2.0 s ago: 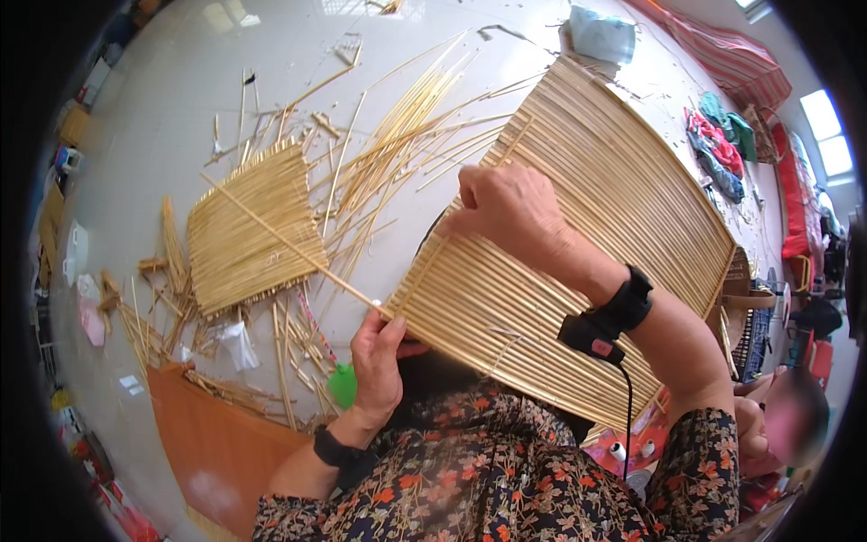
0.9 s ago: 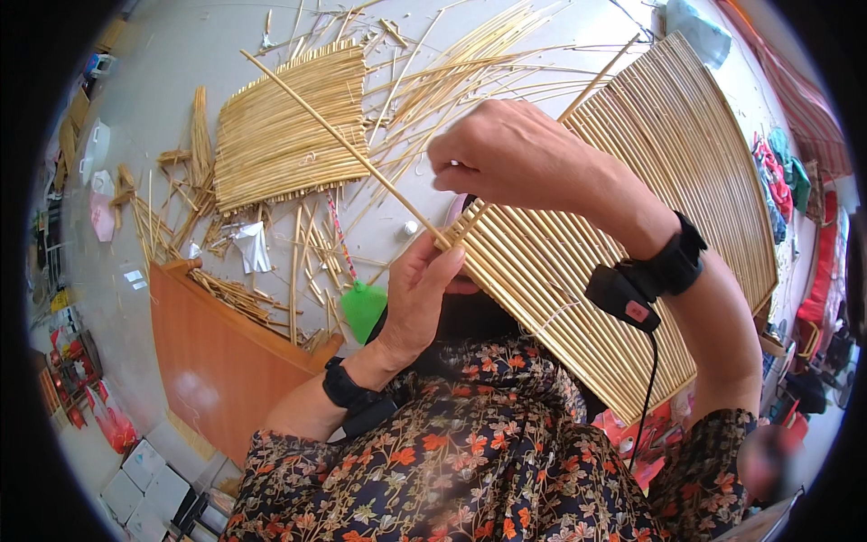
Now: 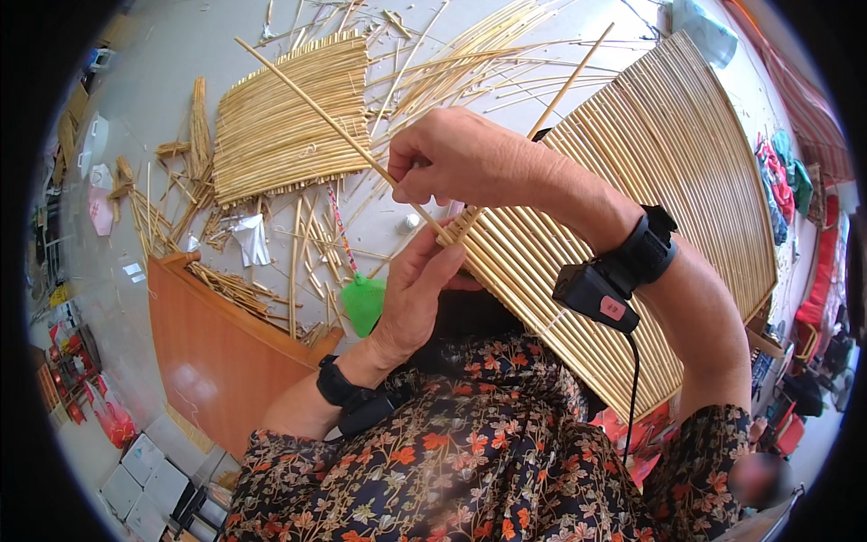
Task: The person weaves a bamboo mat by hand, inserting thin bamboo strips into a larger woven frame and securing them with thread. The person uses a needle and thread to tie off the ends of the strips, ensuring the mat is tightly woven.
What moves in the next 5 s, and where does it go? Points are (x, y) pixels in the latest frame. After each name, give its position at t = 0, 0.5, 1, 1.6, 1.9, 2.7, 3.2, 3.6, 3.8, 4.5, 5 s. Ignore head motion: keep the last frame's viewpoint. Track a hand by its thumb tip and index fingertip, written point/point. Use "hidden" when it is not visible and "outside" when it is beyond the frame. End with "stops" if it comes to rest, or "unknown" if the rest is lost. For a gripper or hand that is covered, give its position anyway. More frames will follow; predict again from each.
large woven bamboo mat: (630, 224) (629, 222) (629, 219) (630, 221) (632, 222) (647, 225) (649, 224) (650, 224) (650, 221) (642, 222) (636, 223)
thin bamboo strip: (341, 133) (342, 134) (340, 134) (340, 129) (330, 105) (573, 90) (564, 133) (571, 114) (571, 112) (553, 134) (539, 142)
thin bamboo strip: (538, 125) (535, 125) (526, 115) (528, 117) (541, 117) (579, 140) (574, 141) (580, 127) (579, 125) (560, 142) (547, 150)
left hand: (452, 243)/(470, 220) (449, 242)/(471, 218) (448, 241)/(474, 222) (447, 241)/(473, 218) (447, 241)/(472, 218) (447, 243)/(464, 197) (446, 243)/(464, 200) (443, 239)/(462, 198) (441, 241)/(459, 196) (445, 238)/(425, 177) (411, 224)/(448, 205)
right hand: (404, 192)/(412, 189) (405, 192)/(409, 187) (392, 184)/(392, 180) (393, 182)/(394, 178) (393, 179)/(401, 179) (500, 149)/(556, 147) (580, 159)/(589, 125) (538, 175)/(530, 160) (529, 171)/(524, 158) (534, 177)/(524, 162) (526, 190)/(516, 173)

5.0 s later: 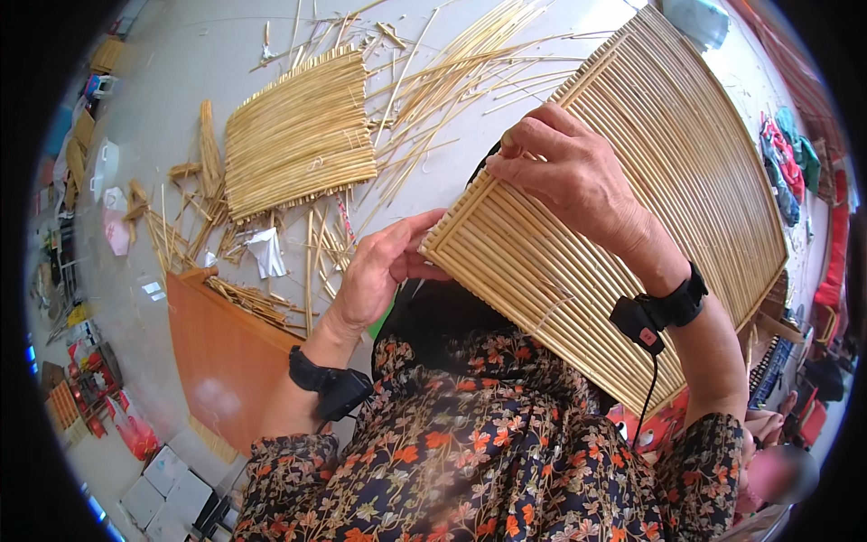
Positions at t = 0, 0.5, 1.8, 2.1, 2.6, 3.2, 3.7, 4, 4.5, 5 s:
large woven bamboo mat: (626, 210) (624, 216) (647, 231) (632, 231) (643, 230) (650, 226) (644, 225) (653, 223) (676, 236) (675, 256)
thin bamboo strip: (522, 140) (512, 144) (511, 158) (516, 180) (540, 199) (528, 245) (483, 307) (461, 353) (499, 401) (548, 403)
thin bamboo strip: (530, 146) (520, 150) (516, 161) (524, 183) (547, 201) (539, 241) (500, 263) (502, 269) (517, 378) (585, 373)
left hand: (405, 228)/(443, 208) (462, 230)/(476, 193) (508, 198)/(518, 205) (538, 237)/(546, 232) (570, 252)/(570, 244) (568, 283)/(556, 287) (509, 360)/(516, 329) (431, 291)/(442, 265) (565, 285)/(621, 296) (625, 351)/(645, 359)
right hand: (514, 187)/(502, 172) (501, 199)/(491, 185) (598, 299)/(609, 262) (637, 304)/(653, 275) (596, 344)/(584, 336) (590, 318)/(577, 300) (600, 325)/(583, 306) (621, 330)/(611, 308) (649, 349)/(643, 330) (676, 354)/(672, 340)

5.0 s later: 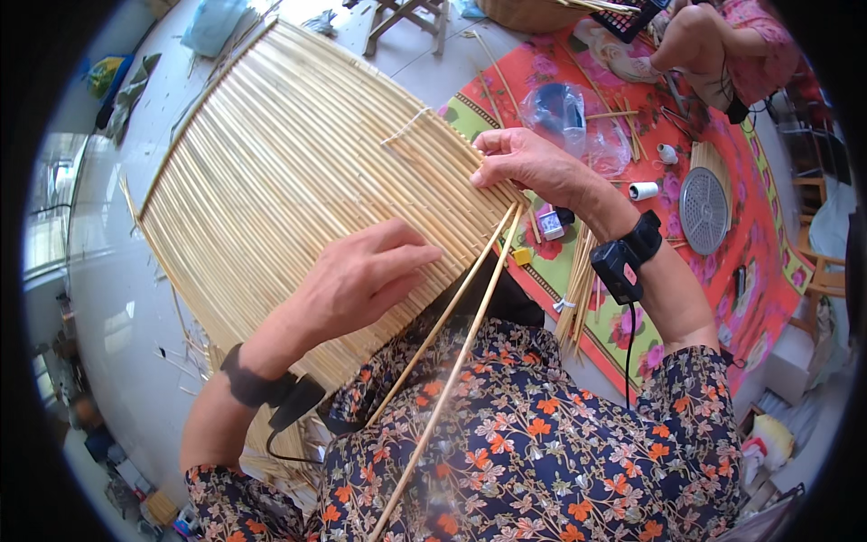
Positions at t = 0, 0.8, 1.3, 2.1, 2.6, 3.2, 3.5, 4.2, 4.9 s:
large woven bamboo mat: (312, 203) (295, 195) (280, 199) (284, 200) (295, 196) (299, 202) (291, 207) (293, 213) (290, 206)
thin bamboo strip: (454, 377) (451, 362) (524, 321) (557, 300) (564, 280) (545, 278) (543, 275) (541, 271) (540, 266)
thin bamboo strip: (444, 318) (421, 312) (413, 284) (535, 277) (550, 280) (536, 288) (535, 282) (534, 276) (533, 271)
left hand: (415, 278)/(435, 251) (473, 200)/(482, 179) (448, 148)/(452, 128) (451, 165)/(452, 146) (464, 184)/(465, 161) (459, 191)/(465, 173) (457, 194)/(462, 173) (452, 207)/(457, 185) (454, 199)/(460, 179)
right hand: (469, 180)/(461, 175) (531, 210)/(514, 213) (464, 160)/(475, 153) (474, 179)/(477, 173) (508, 198)/(495, 187) (590, 297)/(583, 277) (513, 243)/(508, 223) (485, 218)/(481, 223) (492, 216)/(491, 193)

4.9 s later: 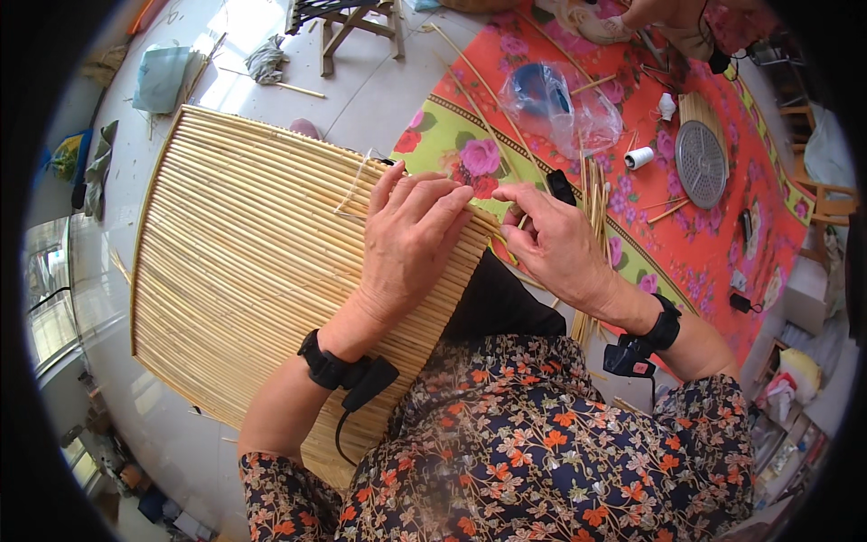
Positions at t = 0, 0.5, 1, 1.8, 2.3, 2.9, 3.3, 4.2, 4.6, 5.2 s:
thin bamboo strip: (569, 271) (569, 272) (571, 274) (576, 279) (572, 275) (572, 271) (574, 271) (567, 272) (544, 325) (530, 328)
thin bamboo strip: (562, 278) (562, 279) (564, 281) (569, 286) (567, 282) (568, 278) (569, 278) (570, 270) (573, 279) (582, 276)
left hand: (464, 213)/(467, 190) (461, 215)/(465, 195) (428, 227)/(436, 196) (475, 220)/(474, 212) (474, 216)/(481, 194) (478, 220)/(480, 205) (480, 219)/(480, 208) (483, 226)/(480, 214) (482, 229)/(481, 218) (482, 205)/(475, 195)
right hand: (509, 223)/(503, 198) (505, 223)/(501, 211) (503, 222)/(499, 212) (511, 229)/(508, 208) (539, 256)/(542, 252) (545, 261)/(548, 249) (544, 256)/(548, 249) (520, 260)/(509, 233) (513, 261)/(501, 244) (506, 232)/(504, 218)

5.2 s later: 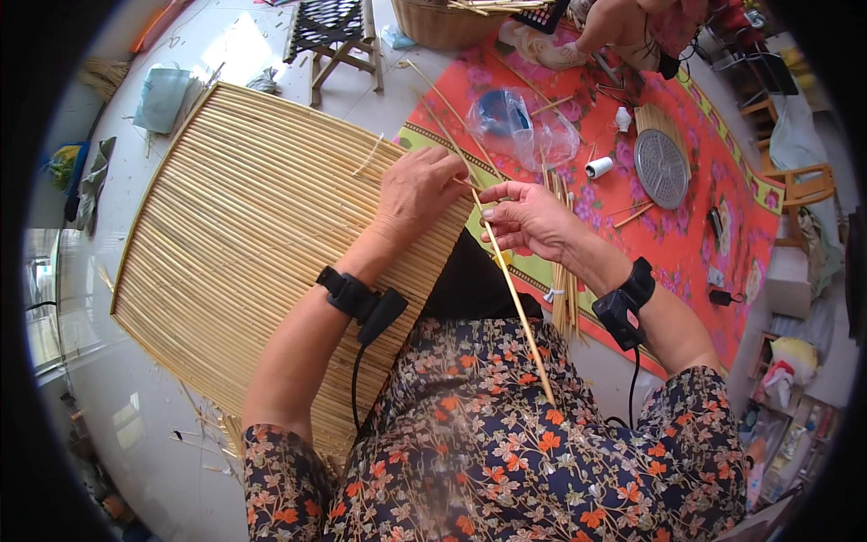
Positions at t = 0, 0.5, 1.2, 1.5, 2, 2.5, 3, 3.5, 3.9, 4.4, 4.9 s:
thin bamboo strip: (515, 298) (454, 298) (421, 290) (421, 286) (422, 291) (422, 295) (424, 294) (427, 290) (416, 285) (421, 298) (411, 315)
thin bamboo strip: (555, 241) hidden hidden hidden (554, 242) (530, 292) (520, 304) (453, 302) (423, 283) (425, 299) (417, 319)
left hand: (461, 188)/(455, 180) (474, 264)/(450, 237) (452, 248)/(441, 225) (451, 257)/(451, 215) (450, 256)/(466, 211) (449, 257)/(465, 211) (491, 242)/(470, 193) (482, 238)/(468, 188) (456, 238)/(469, 177) (447, 261)/(469, 205) (429, 302)/(453, 260)
right hand: (483, 208)/(481, 200) (466, 204)/(471, 199) (462, 200)/(465, 206) (471, 210)/(472, 212) (509, 206)/(506, 199) (484, 217)/(487, 218) (481, 188)/(485, 193) (468, 178)/(477, 184) (474, 171)/(474, 179) (478, 192)/(466, 186) (468, 241)/(455, 236)

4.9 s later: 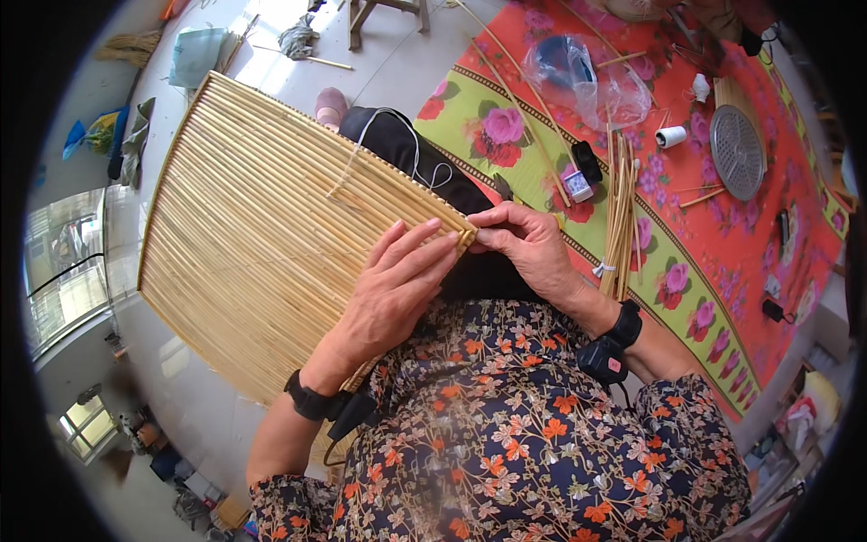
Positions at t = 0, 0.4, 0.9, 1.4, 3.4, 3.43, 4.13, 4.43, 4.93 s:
large woven bamboo mat: (278, 237) (280, 235) (281, 236) (277, 249) (278, 281) (276, 282) (272, 285) (272, 284) (273, 276)
thin bamboo strip: (406, 305) (406, 304) (402, 307) (398, 309) (340, 353) (340, 354) (330, 363) stops
thin bamboo strip: (412, 309) (411, 307) (407, 310) (403, 313) (342, 358) (342, 358) (331, 367) stops
left hand: (430, 290)/(456, 252) (434, 285)/(454, 257) (428, 301)/(438, 261) (391, 324)/(398, 299) (385, 341)/(388, 321) (387, 343)/(388, 322) (392, 339)/(393, 319) (389, 337)/(387, 323) (387, 337)/(386, 324)
right hand: (479, 229)/(467, 220) (479, 232)/(469, 223) (452, 224)/(455, 218) (445, 224)/(447, 220) (416, 291)/(426, 287) (415, 291)/(425, 287) (415, 281)/(414, 297) (413, 308)/(405, 304) (412, 305)/(405, 301)

